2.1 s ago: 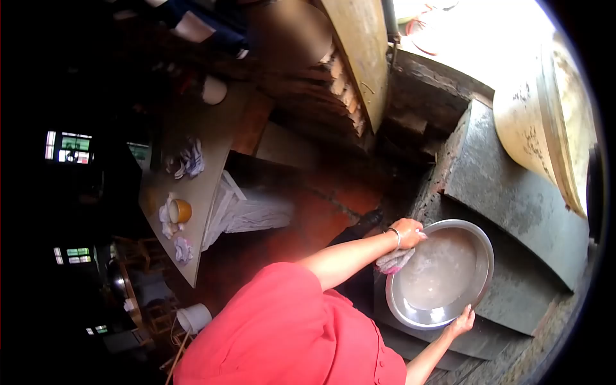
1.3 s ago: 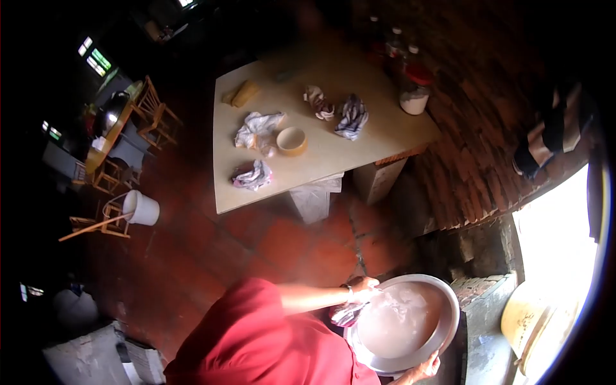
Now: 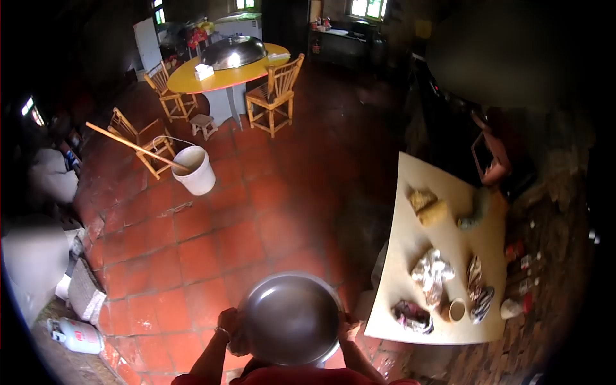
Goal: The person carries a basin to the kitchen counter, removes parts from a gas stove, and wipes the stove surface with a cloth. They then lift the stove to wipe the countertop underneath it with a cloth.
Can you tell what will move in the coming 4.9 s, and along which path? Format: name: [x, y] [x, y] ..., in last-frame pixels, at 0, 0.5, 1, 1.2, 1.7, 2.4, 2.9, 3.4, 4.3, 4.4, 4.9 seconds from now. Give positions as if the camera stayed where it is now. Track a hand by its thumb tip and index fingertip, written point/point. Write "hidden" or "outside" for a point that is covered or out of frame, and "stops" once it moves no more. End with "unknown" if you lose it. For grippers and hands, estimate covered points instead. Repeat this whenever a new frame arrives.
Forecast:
round steel basin: [292, 320] [287, 233] [306, 151] [317, 128] [334, 89] [346, 62] [345, 52] [344, 46] [339, 47] [339, 48] hidden
pink and grey cloth: [238, 342] [239, 254] [265, 171] [278, 145] [305, 94] [326, 62] [328, 53] [330, 46] [329, 46] [329, 45] hidden
left hand: [243, 311]/[239, 317] [243, 227]/[241, 232] [269, 153]/[267, 158] [282, 132]/[281, 134] [309, 88]/[307, 91] [329, 58]/[328, 61] [329, 50]/[328, 52] [331, 44]/[330, 46] [329, 45]/[327, 46] [330, 45]/[328, 46] [328, 56]/[326, 58]
right hand: [342, 313]/[342, 315] [333, 227]/[334, 229] [343, 142]/[343, 145] [349, 121]/[349, 124] [358, 87]/[358, 90] [365, 65]/[365, 66] [360, 53]/[360, 54] [358, 46]/[357, 47] [352, 49]/[352, 50] [352, 51]/[352, 52] [351, 61]/[352, 62]

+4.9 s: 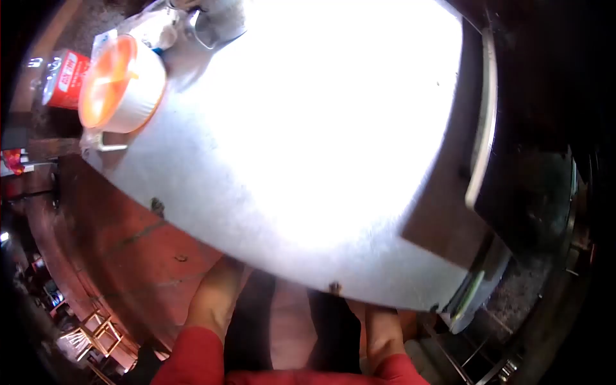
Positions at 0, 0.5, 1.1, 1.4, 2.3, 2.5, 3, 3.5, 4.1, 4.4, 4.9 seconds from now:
pink and grey cloth: hidden hidden [289, 301] [316, 358] [556, 85] [537, 23] hidden [542, 33] [525, 24] outside [554, 161]
left hand: [261, 221]/[258, 221] [268, 206]/[264, 206] [293, 267]/[300, 268] [297, 317]/[309, 301] [508, 107]/[508, 91] [496, 46]/[505, 37] [496, 7]/[499, 8] [501, 46]/[502, 46] [505, 66]/[494, 46] [500, 39]/[486, 26] [502, 205]/[487, 176]
right hand: [366, 258]/[368, 259] [341, 263]/[344, 261] [294, 305]/[296, 294] [311, 358]/[310, 341] [533, 201]/[537, 188] [531, 206]/[536, 194] [515, 215]/[523, 203] [495, 226]/[506, 216] [505, 227]/[513, 216] [520, 208]/[524, 198] [520, 198]/[525, 190]

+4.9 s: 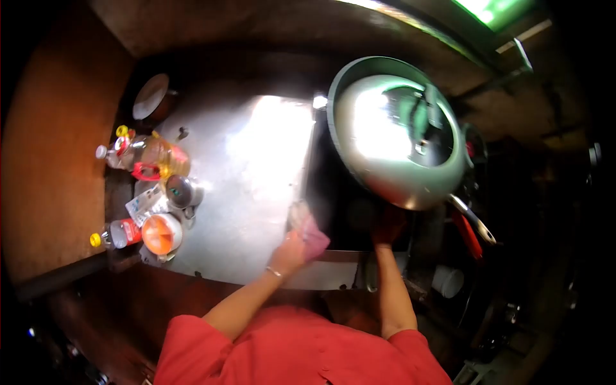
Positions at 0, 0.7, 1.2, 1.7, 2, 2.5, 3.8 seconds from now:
pink and grey cloth: [308, 231] [263, 257] stops
small lidded steel mug: [185, 192] [185, 192] [185, 192] [185, 192] [185, 192] [185, 206] [170, 180]
left hand: [306, 245]/[301, 234] [319, 190]/[315, 178] [341, 149]/[322, 136] [220, 217]/[217, 211] [196, 215]/[194, 211] [189, 221]/[198, 226] [166, 197]/[170, 195]
right hand: [380, 212]/[387, 204] [459, 236]/[467, 228] [439, 235]/[435, 228] [423, 219]/[415, 223] [411, 209]/[399, 210] [394, 208]/[381, 207] [389, 217]/[381, 217]

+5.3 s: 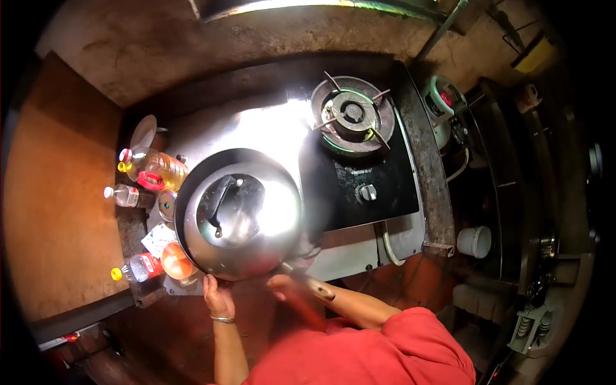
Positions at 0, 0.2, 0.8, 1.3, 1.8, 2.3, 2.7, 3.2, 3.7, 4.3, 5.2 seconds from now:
pink and grey cloth: [306, 252] [306, 252] [298, 241] [335, 199] [333, 169] [327, 170] [370, 222] [389, 165] [396, 150] [365, 153] [395, 142]
metal burner pan support: [352, 116] [352, 116] [352, 116] [352, 116] [352, 116] [352, 116] [353, 114] [334, 88] [271, 104] stops
left hand: [209, 273]/[212, 262] [197, 269]/[201, 259] [193, 277]/[185, 270] [314, 234]/[303, 217] [321, 218]/[300, 204] [329, 209]/[312, 189] [327, 122]/[317, 117] [293, 102]/[294, 110] [238, 123]/[243, 130] [235, 120]/[241, 126] [238, 124]/[242, 126]
right hand: [269, 282]/[278, 294] [250, 286]/[255, 293] [306, 255]/[304, 244] [342, 225]/[346, 202] [327, 178]/[329, 165] [322, 193]/[320, 183] [381, 233]/[376, 224] [385, 173]/[388, 157] [392, 162]/[395, 145] [369, 162]/[363, 151] [386, 150]/[389, 130]

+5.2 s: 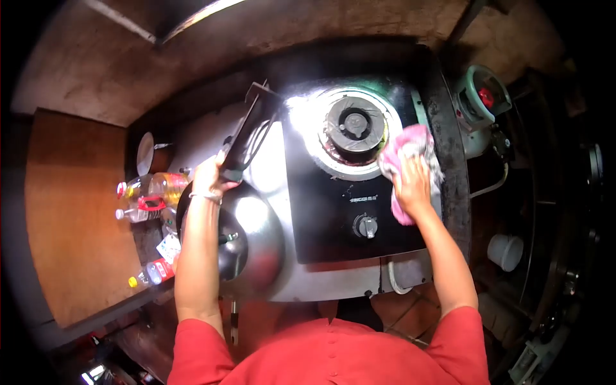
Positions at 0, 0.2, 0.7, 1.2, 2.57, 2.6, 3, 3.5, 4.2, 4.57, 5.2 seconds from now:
pink and grey cloth: [409, 162] [398, 103] [409, 147] [383, 81] [300, 98] [299, 101] [305, 128] [380, 174] [410, 135] [400, 93] [416, 133]
metal burner pan support: [252, 130] [242, 134] [241, 135] [243, 140] [225, 142] stops
left hand: [222, 151]/[229, 151] [212, 148]/[218, 151] [201, 141]/[203, 146] [208, 154]/[208, 154] [195, 163]/[192, 148] [198, 163]/[194, 149] [250, 173]/[248, 158] [312, 157]/[295, 143] [320, 160]/[313, 141] stops
right hand: [395, 173]/[401, 149] [388, 114]/[393, 95] [401, 158]/[402, 136] [366, 78]/[374, 78] [285, 117]/[294, 98] [283, 125]/[293, 106] [285, 151]/[297, 128] [378, 183]/[377, 167] [385, 167]/[386, 150] [385, 111]/[385, 98] [393, 155]/[390, 140]

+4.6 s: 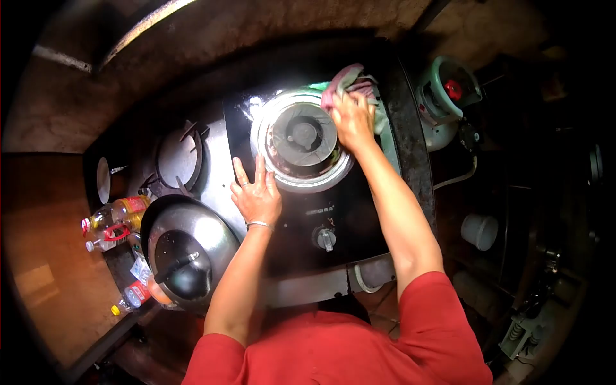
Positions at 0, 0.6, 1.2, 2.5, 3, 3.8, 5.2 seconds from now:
pink and grey cloth: [354, 94] [372, 139] [364, 118] [292, 87] [294, 85] [274, 86] [357, 142]
left hand: [271, 174]/[262, 156] [270, 174]/[262, 154] [268, 173]/[262, 154] [265, 170]/[250, 152] [264, 170]/[247, 152] [263, 168]/[246, 150] [261, 163]/[247, 147]
right hand: [337, 115]/[337, 101] [347, 163]/[343, 148] [346, 138]/[344, 128] [268, 121]/[264, 118] [279, 107]/[281, 103] [280, 109]/[281, 107] [322, 175]/[329, 175]

